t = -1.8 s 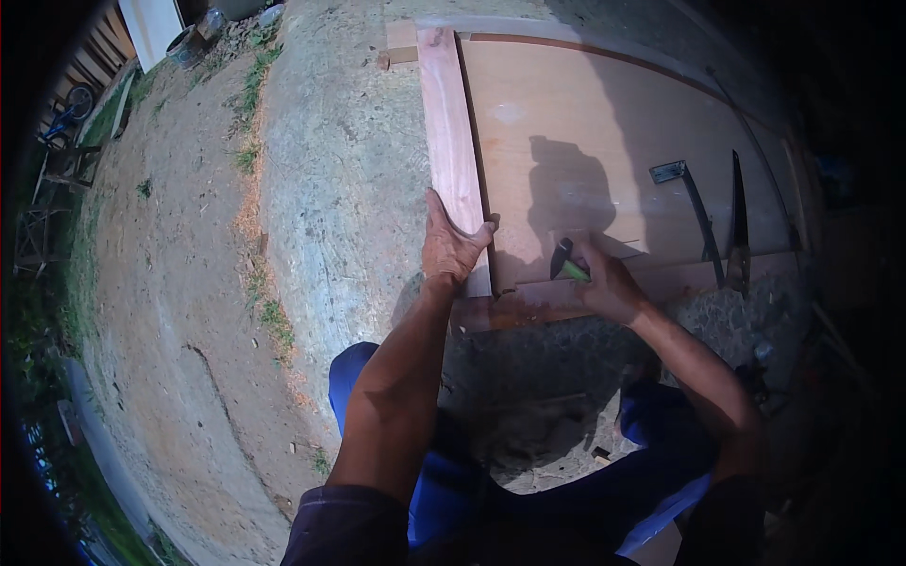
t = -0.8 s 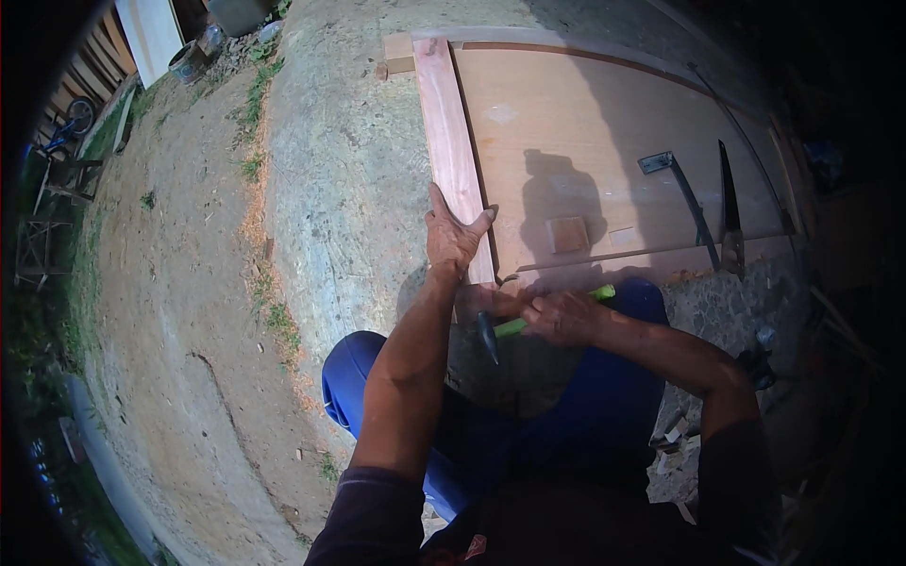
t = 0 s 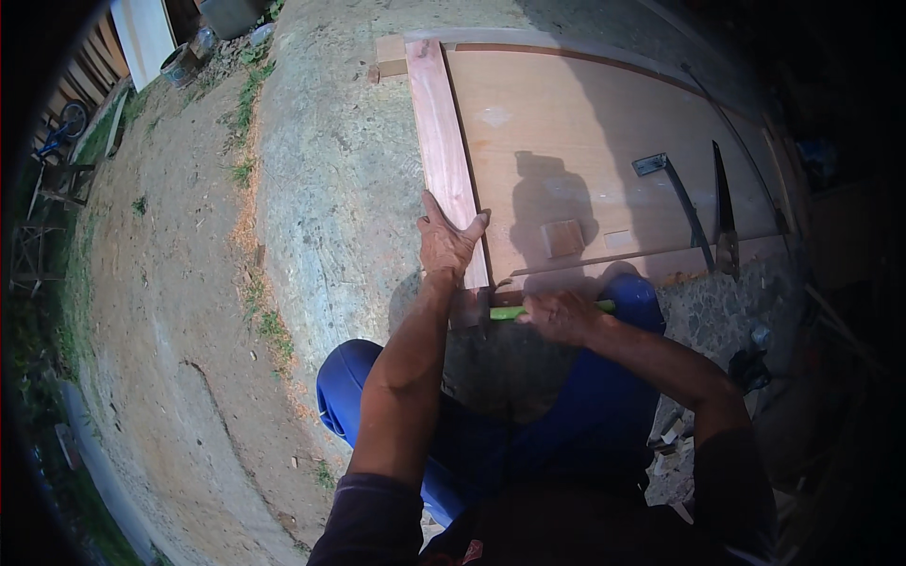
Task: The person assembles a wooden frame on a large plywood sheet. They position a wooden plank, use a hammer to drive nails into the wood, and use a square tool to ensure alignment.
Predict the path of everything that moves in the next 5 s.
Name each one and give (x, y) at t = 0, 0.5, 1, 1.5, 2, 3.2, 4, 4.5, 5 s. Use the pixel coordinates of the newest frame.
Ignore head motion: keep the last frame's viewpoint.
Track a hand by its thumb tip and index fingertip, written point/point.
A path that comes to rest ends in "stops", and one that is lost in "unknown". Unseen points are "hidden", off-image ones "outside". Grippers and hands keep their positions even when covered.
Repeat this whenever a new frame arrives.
green-handled hammer: (529, 311) (519, 292) (506, 299) (507, 296) (504, 299) (501, 107) (430, 14) (435, 19) (429, 15)
left hand: (489, 213)/(419, 188) (489, 213)/(417, 191) (489, 216)/(417, 191) (490, 217)/(417, 192) (492, 217)/(419, 190) (490, 248)/(421, 234) (495, 253)/(431, 235) (489, 256)/(425, 240) (490, 255)/(425, 242)
right hand: (522, 313)/(535, 301) (519, 295)/(519, 290) (514, 305)/(513, 313) (516, 308)/(512, 316) (515, 305)/(510, 314) (495, 128)/(500, 100) (452, 42)/(444, 14) (451, 24)/(437, 5) (446, 31)/(438, 7)

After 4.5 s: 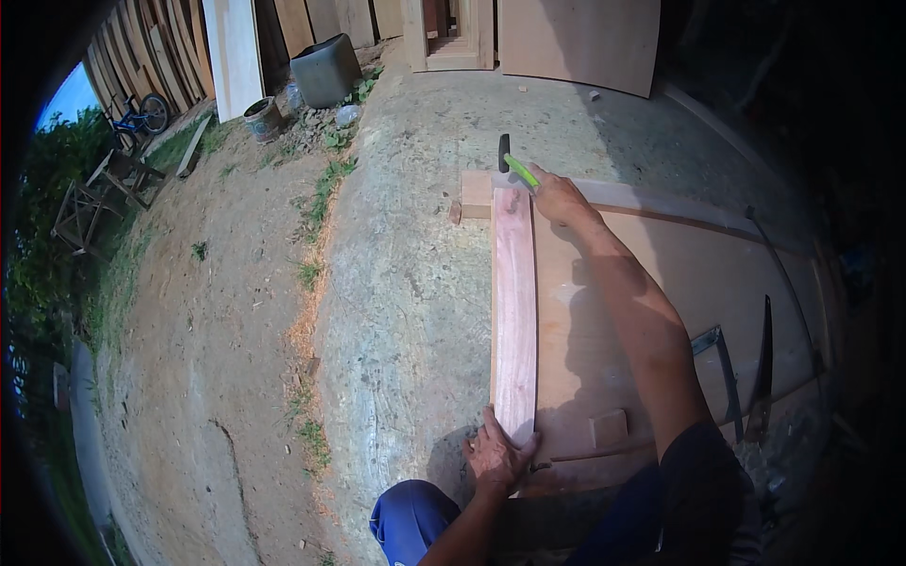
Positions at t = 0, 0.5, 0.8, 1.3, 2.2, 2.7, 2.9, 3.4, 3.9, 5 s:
green-handled hammer: (529, 178) (524, 173) (520, 197) (527, 198) (540, 200) (539, 204) (534, 189) (567, 236) (553, 241) (566, 451)
pinkish wooden plank: (515, 311) (515, 313) (517, 315) (521, 315) (514, 315) (517, 315) (511, 318) (516, 316) (514, 316) (509, 332)
left hand: (536, 439)/(480, 411) (537, 438)/(480, 412) (539, 438)/(483, 411) (541, 437)/(486, 411) (539, 437)/(484, 410) (538, 437)/(484, 408) (537, 438)/(482, 409) (538, 437)/(484, 409) (538, 436)/(482, 409) (501, 431)/(473, 411)
right hand: (544, 189)/(532, 160) (538, 197)/(533, 163) (536, 220)/(529, 191) (539, 224)/(532, 193) (550, 221)/(550, 195) (544, 230)/(546, 202) (543, 232)/(544, 203) (560, 241)/(564, 226) (562, 247)/(565, 233) (568, 451)/(560, 445)

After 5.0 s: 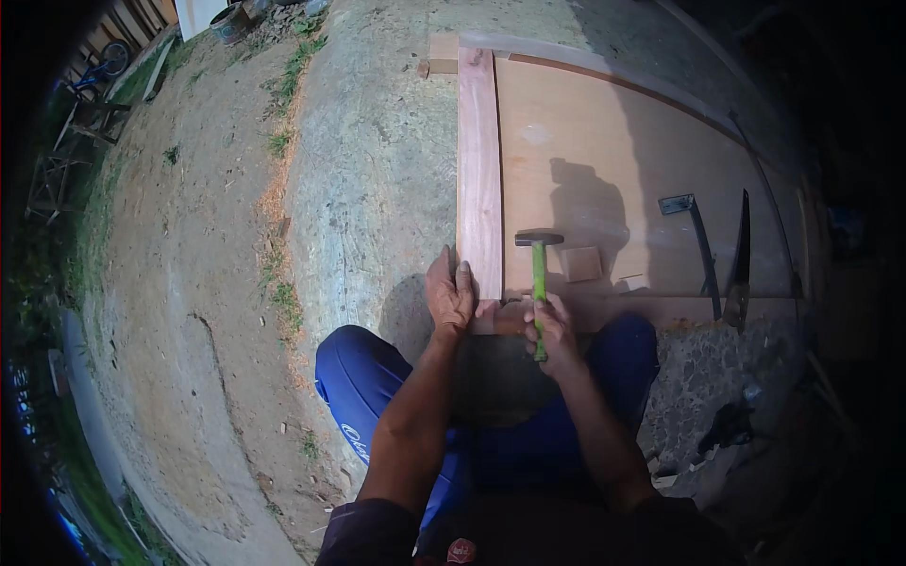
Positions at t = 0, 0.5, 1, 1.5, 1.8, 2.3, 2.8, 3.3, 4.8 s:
green-handled hammer: (539, 287) (532, 328) (529, 326) (528, 325) (534, 322) (536, 319) (517, 330) (517, 323) (517, 308)
left hand: (473, 267)/(445, 249) (482, 294)/(434, 290) (483, 292)/(437, 289) (484, 291)/(439, 287) (484, 292)/(439, 289) (482, 291)/(436, 290) (474, 289)/(434, 287) (480, 289)/(441, 284) (482, 285)/(445, 281)
right hand: (542, 287)/(534, 281) (531, 341)/(534, 320) (531, 339)/(535, 316) (536, 333)/(541, 312) (537, 335)/(541, 312) (528, 334)/(532, 312) (517, 353)/(519, 342) (519, 343)/(516, 352) (515, 326)/(515, 329)

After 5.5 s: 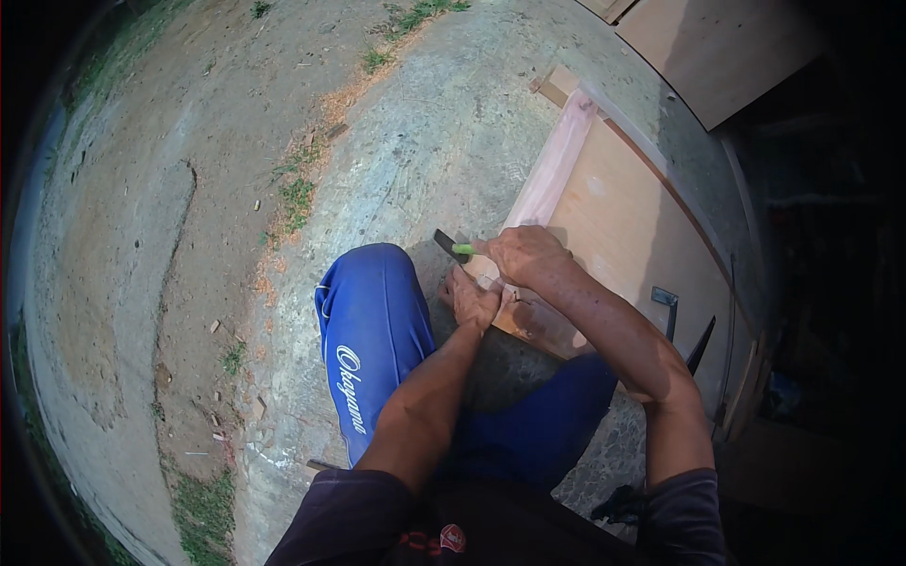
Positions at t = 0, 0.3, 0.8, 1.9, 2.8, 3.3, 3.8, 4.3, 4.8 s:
green-handled hammer: (474, 250) (490, 256) (573, 235) (597, 114) (604, 146) (588, 104) (597, 97) (602, 155) (651, 364)
pinkish wooden plank: (549, 177) (553, 177) (557, 170) (564, 159) (563, 161) (562, 161) (563, 159) (562, 165) (553, 183)
left hand: (500, 284)/(457, 262) (501, 286)/(460, 263) (532, 263)/(493, 219) (524, 268)/(480, 229) (521, 269)/(480, 228) (521, 271)/(480, 231) (521, 267)/(480, 226) (522, 267)/(482, 225) (509, 251)/(487, 207)
right hand: (500, 254)/(492, 256) (511, 264)/(509, 255) (565, 248)/(567, 239) (595, 127)/(603, 115) (599, 146)/(598, 140) (587, 128)/(595, 107) (594, 132)/(600, 108) (596, 172)/(611, 160) (634, 381)/(648, 367)

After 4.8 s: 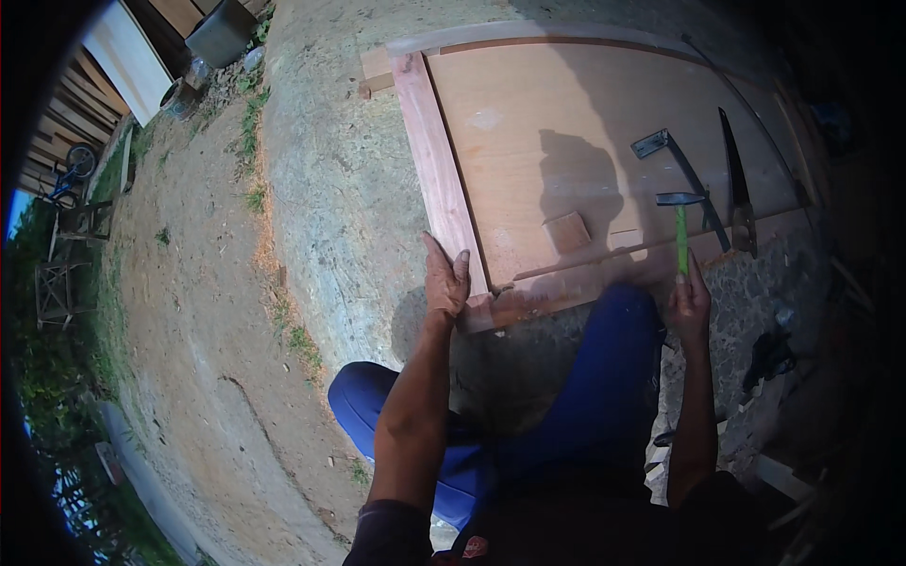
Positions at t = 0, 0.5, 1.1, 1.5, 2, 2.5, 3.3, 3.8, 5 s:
green-handled hammer: (682, 243) (518, 300) (496, 306) (490, 302) (642, 282) (701, 348) (725, 364) (720, 366) (732, 367)
pinkish wooden plank: (440, 171) (442, 177) (448, 185) (443, 176) (442, 184) (411, 161) (449, 155) stops
long metal bar clamp: (760, 120) (760, 120) (760, 120) (760, 120) (760, 120) (760, 120) (760, 120) (760, 120) (743, 138)
left hand: (465, 256)/(419, 237) (458, 271)/(413, 259) (468, 283)/(467, 265) (452, 266)/(455, 260) (450, 280)/(450, 246) (418, 268)/(393, 229) (725, 249)/(739, 231) (748, 245)/(764, 228) (750, 253)/(769, 240)
right hand: (676, 276)/(682, 248) (526, 330)/(524, 312) (517, 342)/(507, 312) (502, 337)/(501, 303) (647, 299)/(644, 278) (693, 361)/(698, 350) (717, 351)/(733, 343) (710, 356)/(724, 347) (793, 217)/(797, 213)

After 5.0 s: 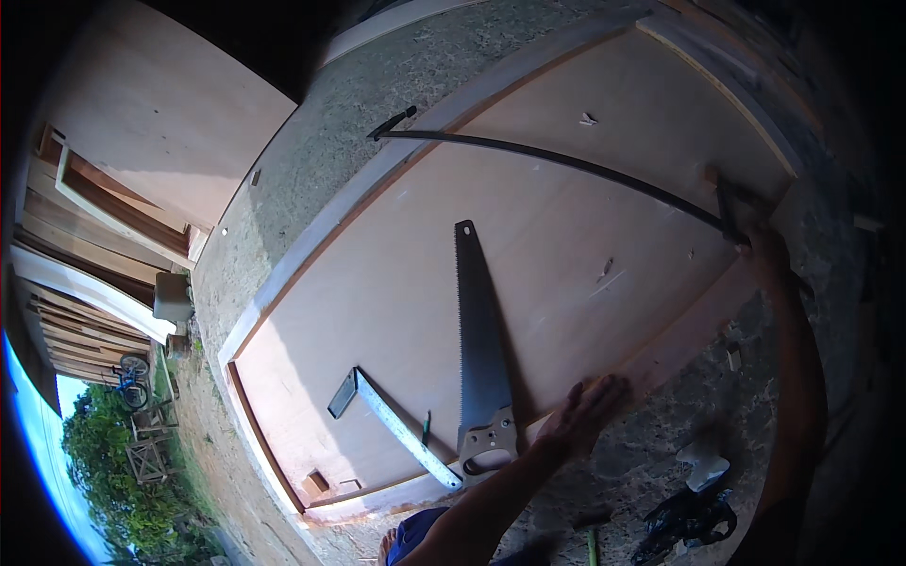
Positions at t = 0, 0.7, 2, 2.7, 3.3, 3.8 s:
long metal bar clamp: (595, 168) (497, 304) (306, 392) (331, 415) (309, 420) (320, 430)
left hand: (594, 420)/(630, 391) (590, 433)/(601, 404) (309, 512)/(320, 495) (328, 509)/(333, 502) (319, 517)/(326, 514) (338, 528)/(340, 522)
right hand: (743, 249)/(751, 236) (510, 454)/(532, 443) (378, 509)/(367, 490) (354, 516)/(358, 492) (341, 519)/(338, 502) (355, 522)/(356, 509)

